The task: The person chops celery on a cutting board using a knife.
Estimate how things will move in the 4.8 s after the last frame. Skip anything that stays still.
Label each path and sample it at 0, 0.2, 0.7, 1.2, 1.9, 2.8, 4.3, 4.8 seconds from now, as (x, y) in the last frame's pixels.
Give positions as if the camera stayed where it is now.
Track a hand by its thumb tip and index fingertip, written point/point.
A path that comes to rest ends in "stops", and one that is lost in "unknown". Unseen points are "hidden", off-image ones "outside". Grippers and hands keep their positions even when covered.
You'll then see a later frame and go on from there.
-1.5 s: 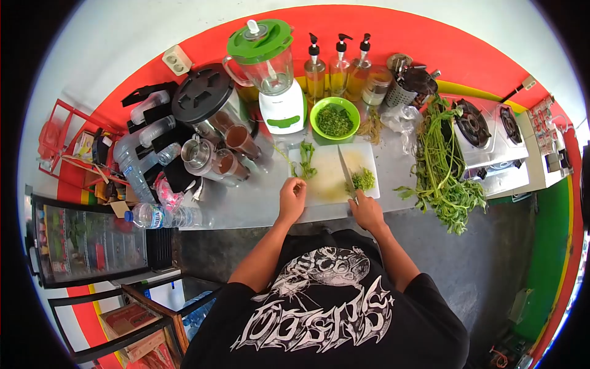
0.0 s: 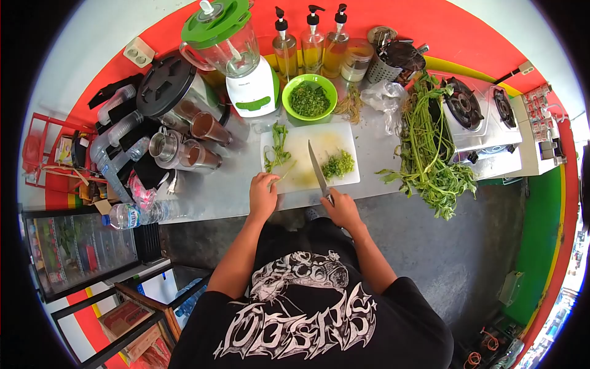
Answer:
kitchen knife: (319, 173) (316, 173) (321, 168) (328, 162) (318, 164) (319, 166) (317, 166) (316, 171)
thin celery stalk: (283, 174) (286, 173) (297, 169) (316, 176) (319, 176) (317, 176) stops
left hand: (273, 185)/(277, 177) (282, 181)/(284, 172) (297, 172)/(299, 166) (315, 179)/(317, 176) (312, 179)/(317, 177) (314, 179)/(316, 176) (309, 178)/(312, 176) (310, 180)/(311, 176)
right hand: (323, 199)/(331, 197) (322, 197)/(330, 196) (328, 189)/(338, 191) (331, 184)/(340, 188) (322, 191)/(329, 192) (320, 192)/(328, 190) (317, 189)/(327, 186) (316, 197)/(325, 193)

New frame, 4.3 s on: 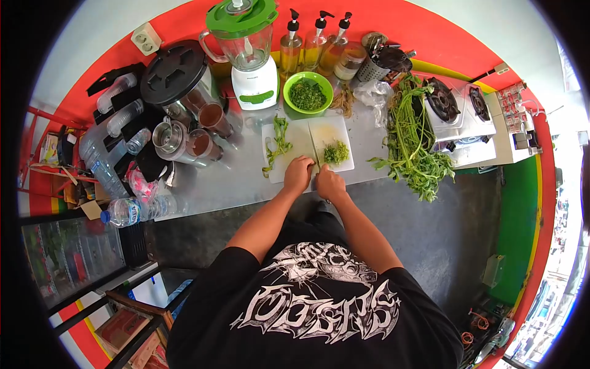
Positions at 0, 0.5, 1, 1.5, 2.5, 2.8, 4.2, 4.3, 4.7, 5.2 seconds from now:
kitchen knife: (316, 155) (316, 160) (313, 160) (313, 159) (311, 159) (309, 158) (307, 159) (307, 159) (307, 163) (306, 165)
left hand: (310, 166)/(313, 164) (311, 167)/(312, 164) (312, 168)/(312, 168) (310, 170)/(312, 168) (309, 169)/(310, 168) (308, 170)/(309, 168) (305, 174)/(306, 171) (305, 174)/(306, 171) (304, 175)/(302, 174) (304, 174)/(300, 173)

